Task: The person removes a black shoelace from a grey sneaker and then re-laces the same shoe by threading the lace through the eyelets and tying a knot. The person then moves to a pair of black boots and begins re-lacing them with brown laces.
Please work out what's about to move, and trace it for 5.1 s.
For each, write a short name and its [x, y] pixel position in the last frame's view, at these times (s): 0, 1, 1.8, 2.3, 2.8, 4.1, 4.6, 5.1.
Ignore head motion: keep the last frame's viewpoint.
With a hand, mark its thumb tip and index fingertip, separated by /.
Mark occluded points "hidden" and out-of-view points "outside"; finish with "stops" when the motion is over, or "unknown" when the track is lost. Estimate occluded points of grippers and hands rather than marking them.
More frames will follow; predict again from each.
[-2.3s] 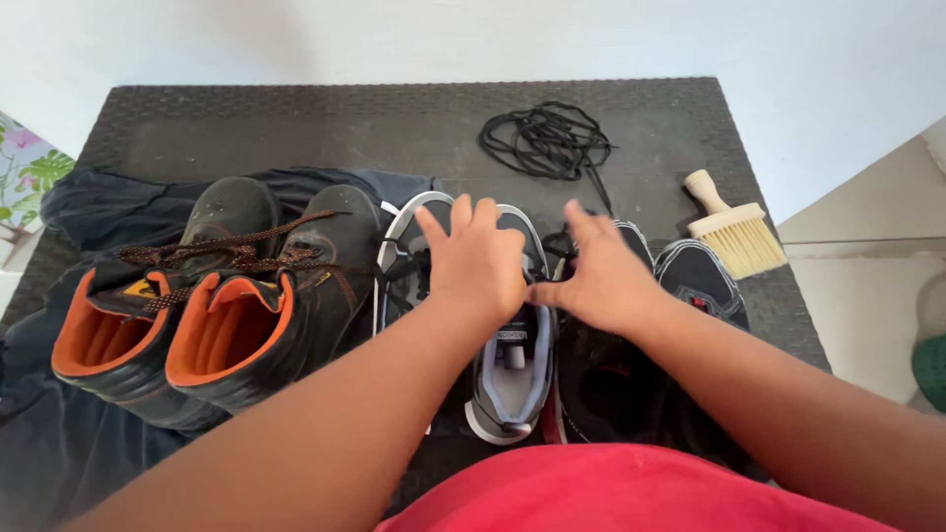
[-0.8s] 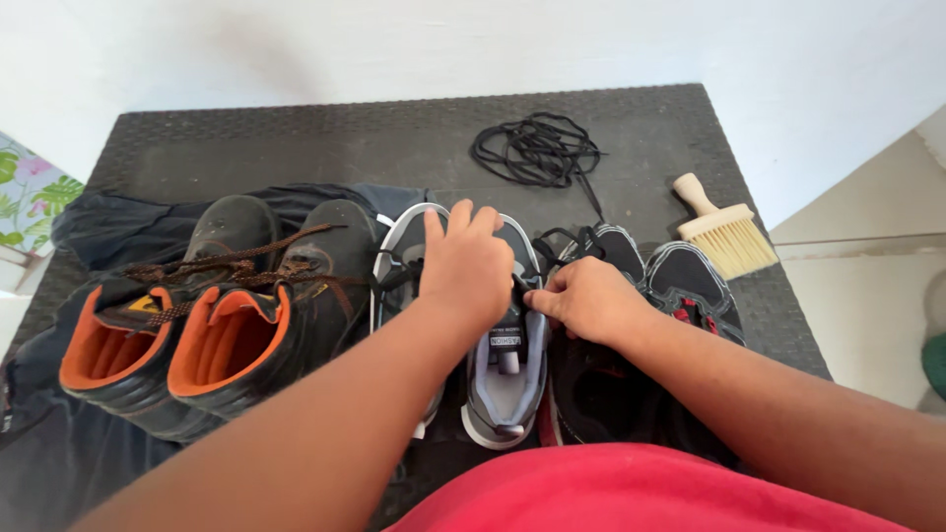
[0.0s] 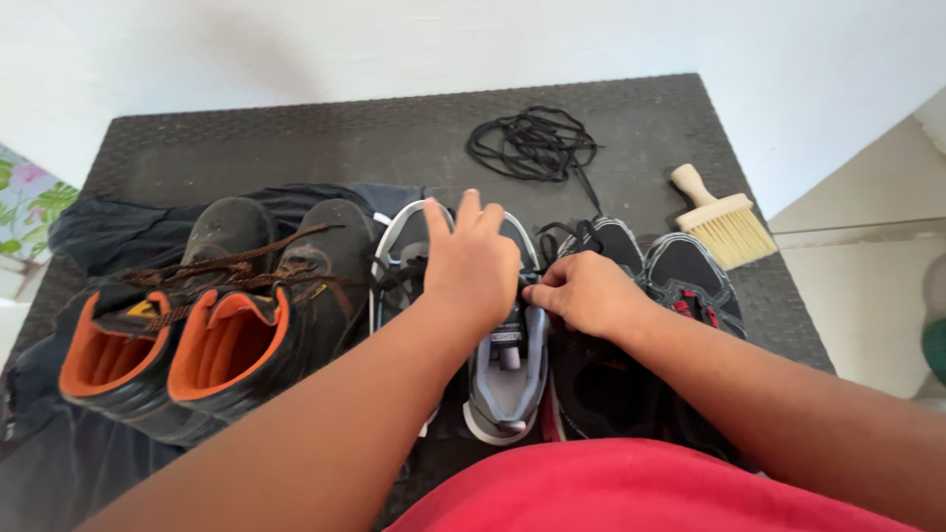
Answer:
black shoelace: [538, 269] [537, 273] [531, 280] [498, 277] [530, 269] [521, 281] [500, 304] [524, 283]
left hand: [508, 280]/[499, 262] [502, 285]/[498, 274] [498, 291]/[495, 280] [461, 262]/[452, 271] [503, 289]/[499, 279] [514, 275]/[511, 267] [490, 280]/[492, 260] [500, 284]/[495, 272]
right hand: [528, 295]/[545, 304] [531, 299]/[547, 304] [533, 299]/[551, 298] [532, 302]/[550, 301] [533, 302]/[552, 303] [526, 275]/[511, 265] [535, 306]/[525, 278] [529, 296]/[537, 308]

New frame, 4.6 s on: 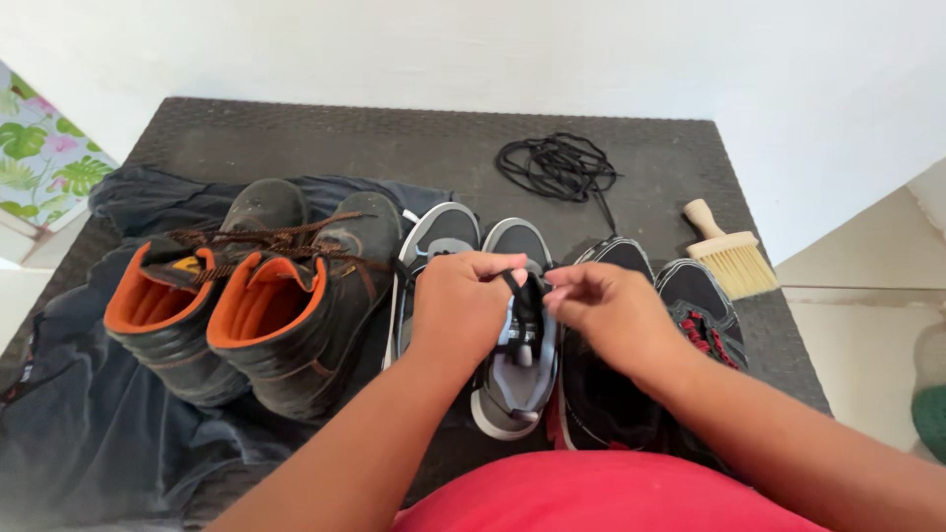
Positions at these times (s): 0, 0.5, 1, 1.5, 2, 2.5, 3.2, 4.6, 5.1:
black shoelace: [523, 296] [545, 283] [533, 327] [515, 314] [521, 305] [541, 288] [527, 293] [618, 314] [616, 256]
grey sneaker with white sole: [516, 332] [516, 332] [516, 332] [516, 332] [515, 330] [519, 326] [521, 330] [514, 250] [514, 250]
left hand: [517, 272]/[519, 255] [525, 278]/[520, 268] [524, 287]/[525, 276] [467, 241]/[448, 219] [526, 315]/[499, 290] [504, 299]/[483, 281] [519, 315]/[504, 292] [604, 309]/[619, 291] [558, 289]/[550, 235]
right hand: [554, 304]/[545, 279] [546, 298]/[552, 311] [542, 330]/[521, 321] [541, 297]/[536, 286] [516, 290]/[525, 299] [593, 277]/[588, 287] [540, 299]/[555, 306] [571, 315]/[558, 298] [597, 246]/[586, 247]

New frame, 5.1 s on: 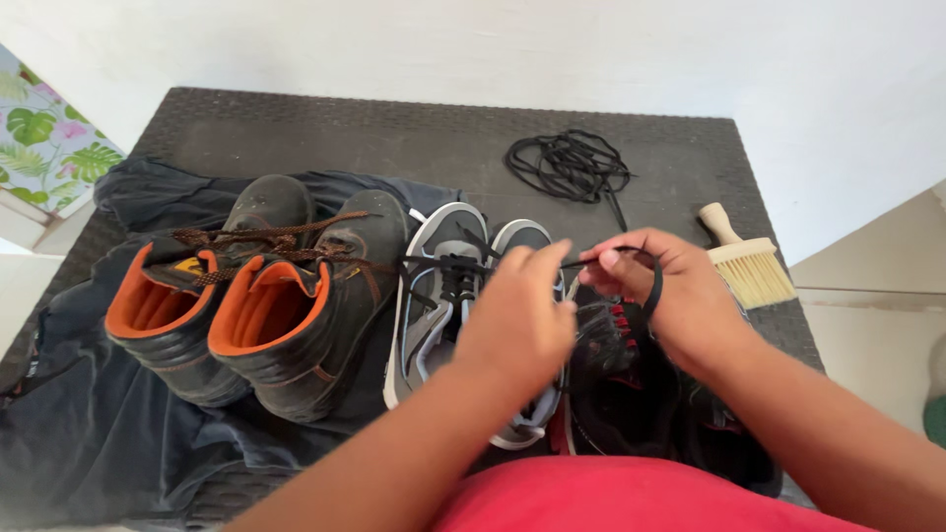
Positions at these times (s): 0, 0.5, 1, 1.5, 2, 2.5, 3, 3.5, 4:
black shoelace: [628, 266] [650, 268] [621, 329] [639, 284] [566, 313] [590, 310] [605, 214] [581, 233] [587, 231]
grey sneaker with white sole: [529, 337] [530, 341] [524, 254] [530, 343] [528, 343] stops
left hand: [567, 301]/[560, 243] [559, 283]/[552, 287] [615, 326]/[617, 332] [569, 298]/[576, 289] [561, 291]/[563, 285] [582, 319]/[581, 318] [600, 324]/[588, 316] [597, 196]/[590, 202] [508, 226]/[502, 230]
right hand: [609, 254]/[597, 255] [648, 238]/[634, 247] [586, 287]/[576, 305] [651, 285]/[637, 295] [584, 334]/[584, 321] [567, 318]/[567, 310] [637, 208]/[611, 202] [584, 270]/[571, 246] [593, 232]/[582, 241]

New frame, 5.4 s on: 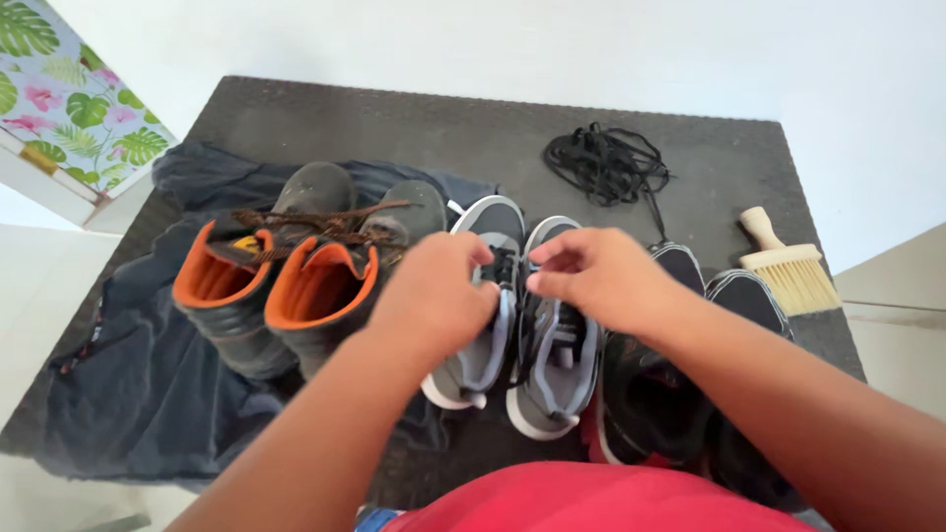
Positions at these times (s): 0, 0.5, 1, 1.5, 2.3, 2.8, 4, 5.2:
black shoelace: [503, 269] [463, 307] [469, 323] [481, 322] [415, 303] [390, 304] [470, 290] [460, 298]
grey sneaker with white sole: [480, 310] [445, 342] [447, 354] [463, 350] [411, 334] [415, 337] [450, 322] [447, 321]
left hand: [491, 287]/[480, 259] [465, 321]/[488, 289] [477, 331]/[467, 304] [474, 288]/[470, 287] [458, 290]/[462, 295] [454, 290]/[450, 272] [481, 326]/[469, 310] [488, 311]/[491, 283]
right hand: [533, 285]/[534, 266] [505, 322]/[510, 276] [497, 332]/[507, 309] [505, 324]/[505, 286] [496, 320]/[500, 291] [499, 322]/[510, 302] [503, 328]/[520, 310] [501, 301]/[498, 290]

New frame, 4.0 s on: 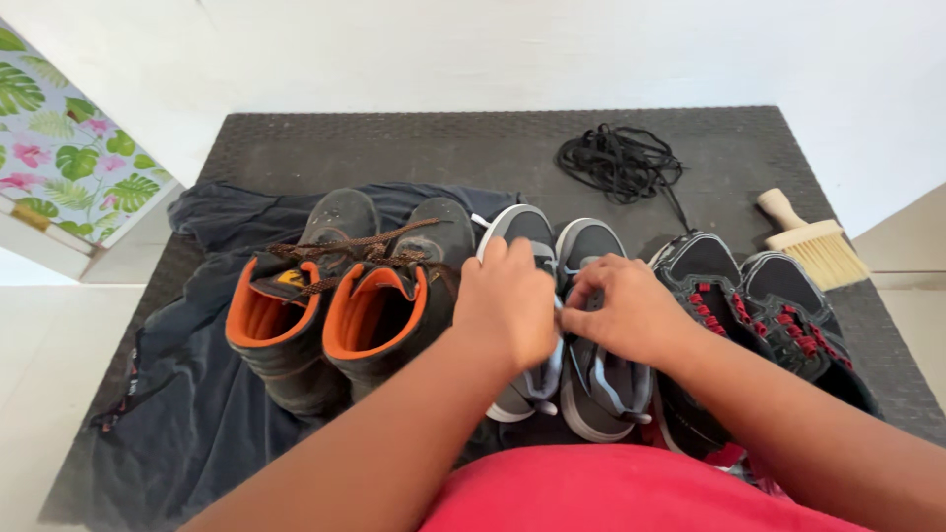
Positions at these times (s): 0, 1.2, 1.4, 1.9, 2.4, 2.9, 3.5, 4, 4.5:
black shoelace: [557, 276] [548, 287] [548, 293] [547, 292] [536, 272] [534, 287] [534, 274] [527, 279] [527, 280]
left hand: [545, 322]/[531, 308] [552, 307]/[552, 281] [548, 307]/[545, 294] [549, 308]/[550, 300] [535, 297]/[531, 288] [519, 323]/[519, 297] [533, 288]/[521, 264] [525, 313]/[507, 309] [491, 306]/[484, 292]
right hand: [565, 324]/[579, 307] [562, 298]/[558, 288] [560, 300]/[552, 289] [565, 328]/[573, 298] [564, 301]/[580, 297] [563, 328]/[566, 313] [575, 311]/[572, 301] [606, 253]/[598, 249] [561, 322]/[590, 312]

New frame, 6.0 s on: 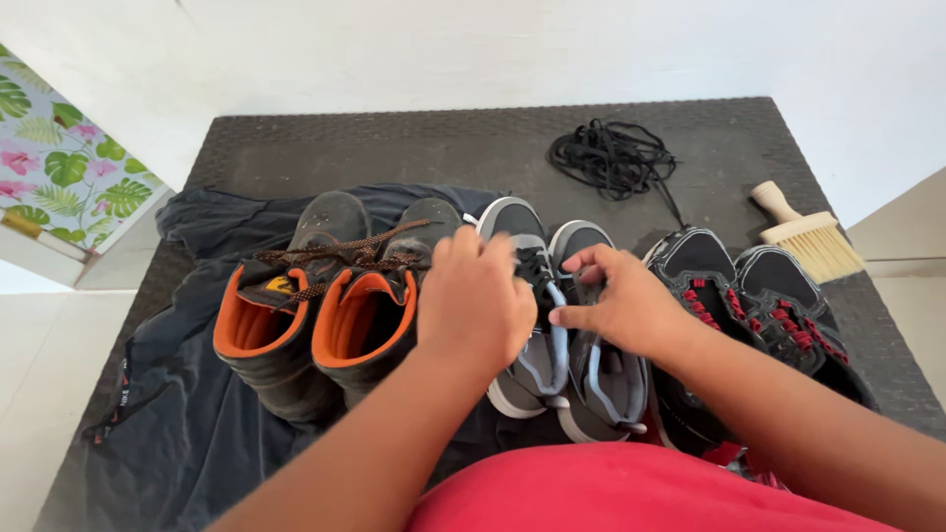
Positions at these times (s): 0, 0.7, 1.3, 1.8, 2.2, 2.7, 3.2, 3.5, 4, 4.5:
black shoelace: [532, 270] [532, 267] [528, 268] [526, 268] [535, 274] [533, 268] [506, 260] [502, 263] [512, 266] [499, 256]
left hand: [512, 285]/[504, 269] [526, 295]/[520, 299] [500, 268]/[484, 229] [529, 319]/[504, 308] [531, 314]/[506, 304] [520, 294]/[503, 293] [501, 316]/[482, 308] [505, 319]/[492, 304] [494, 318]/[483, 309] [502, 306]/[504, 295]
right hand: [558, 321]/[573, 276] [558, 322]/[577, 279] [569, 312]/[567, 287] [542, 308]/[541, 288] [549, 303]/[552, 293] [554, 279]/[567, 277] [538, 307]/[534, 285] [522, 320]/[514, 283] [554, 271]/[571, 266] [522, 302]/[515, 293]

